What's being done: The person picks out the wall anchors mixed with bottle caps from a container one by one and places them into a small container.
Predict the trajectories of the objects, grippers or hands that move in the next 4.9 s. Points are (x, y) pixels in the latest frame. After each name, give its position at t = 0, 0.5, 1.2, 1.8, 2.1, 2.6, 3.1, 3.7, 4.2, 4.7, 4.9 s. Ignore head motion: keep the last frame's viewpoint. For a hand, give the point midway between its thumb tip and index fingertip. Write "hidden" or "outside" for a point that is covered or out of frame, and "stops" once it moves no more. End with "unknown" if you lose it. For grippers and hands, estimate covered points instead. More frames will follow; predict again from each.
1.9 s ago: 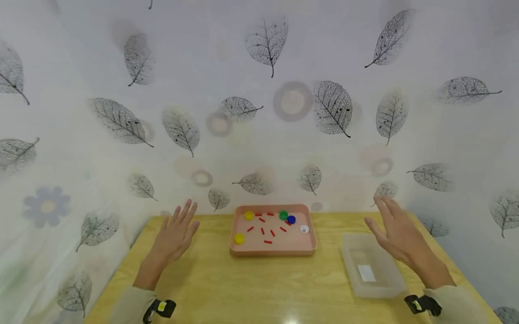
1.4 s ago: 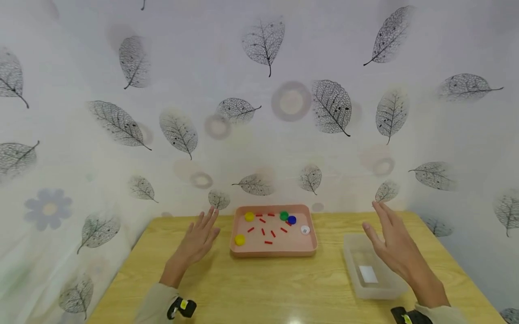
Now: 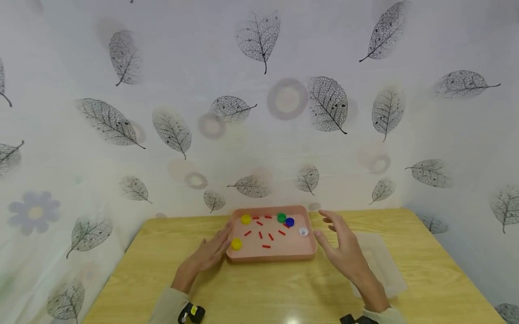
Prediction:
pink plastic tray: (271, 234) (270, 242) (271, 256) stops
red wall anchor: (267, 247) (267, 247) (267, 247) (267, 247) (267, 247) (256, 263) (254, 261) (258, 266) (260, 260) (266, 255) (270, 253)
left hand: (230, 233) (229, 241) (226, 256) (227, 257) (228, 249) stops
right hand: (316, 222) (299, 232) (280, 247) (272, 261) (270, 263) (269, 271) (268, 276) (270, 276) (270, 270) (275, 264) (279, 262)

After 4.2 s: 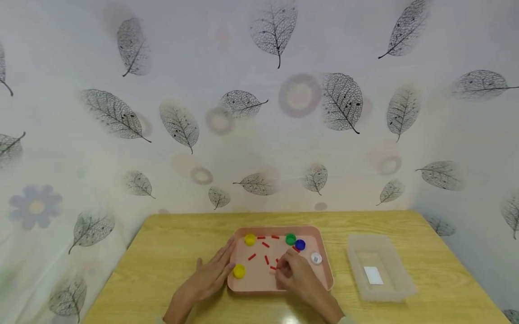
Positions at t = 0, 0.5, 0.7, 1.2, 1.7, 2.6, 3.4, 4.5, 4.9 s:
red wall anchor: (274, 268) (279, 262) (283, 260) (308, 258) (338, 250) (365, 247) (360, 253) stops
right hand: (277, 271) (282, 265) (287, 264) (312, 263) (343, 255) (370, 253) (370, 255) (355, 250) (338, 248)

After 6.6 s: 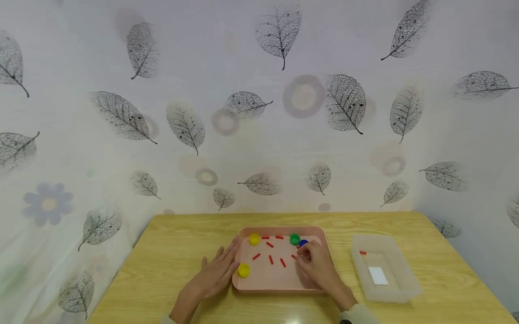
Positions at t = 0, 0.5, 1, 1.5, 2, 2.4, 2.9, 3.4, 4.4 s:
red wall anchor: (294, 257) (294, 256) (294, 258) (297, 257) (314, 259) (326, 254) (339, 250) (356, 245) (381, 243)
right hand: (297, 257) (295, 258) (296, 259) (300, 260) (315, 263) (326, 260) (340, 255) (359, 249) (383, 247)

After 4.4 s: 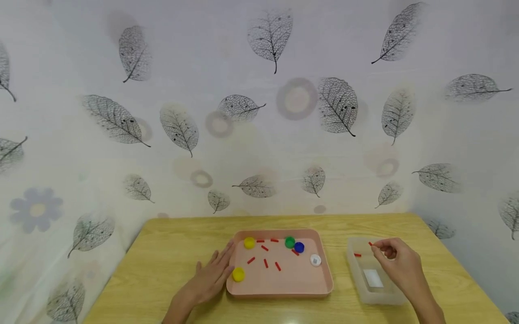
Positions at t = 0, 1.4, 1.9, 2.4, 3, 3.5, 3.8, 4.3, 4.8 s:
red wall anchor: (371, 244) (364, 264) stops
right hand: (374, 248) (376, 249) (366, 247) (344, 249) (314, 252) (298, 256) (290, 259) (280, 264) (280, 268)

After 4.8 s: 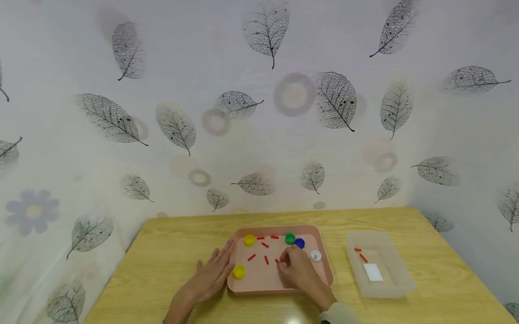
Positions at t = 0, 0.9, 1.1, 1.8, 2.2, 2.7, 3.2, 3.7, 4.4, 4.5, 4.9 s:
red wall anchor: (277, 262) (277, 263) (278, 261) (292, 256) (303, 256) (316, 253) (336, 244) (356, 239) (363, 241) stops
right hand: (280, 264) (279, 265) (281, 263) (295, 261) (307, 260) (319, 258) (340, 249) (359, 244) (367, 246) stops

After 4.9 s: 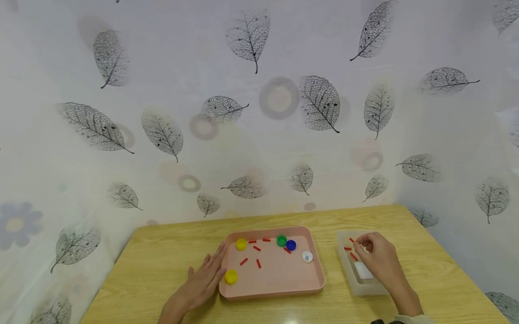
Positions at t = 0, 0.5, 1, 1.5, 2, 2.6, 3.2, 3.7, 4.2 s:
red wall anchor: (352, 239) (347, 249) stops
right hand: (356, 245) (357, 245) (353, 245) (337, 246) (325, 251) (308, 258) (285, 253) (268, 258) (260, 262)

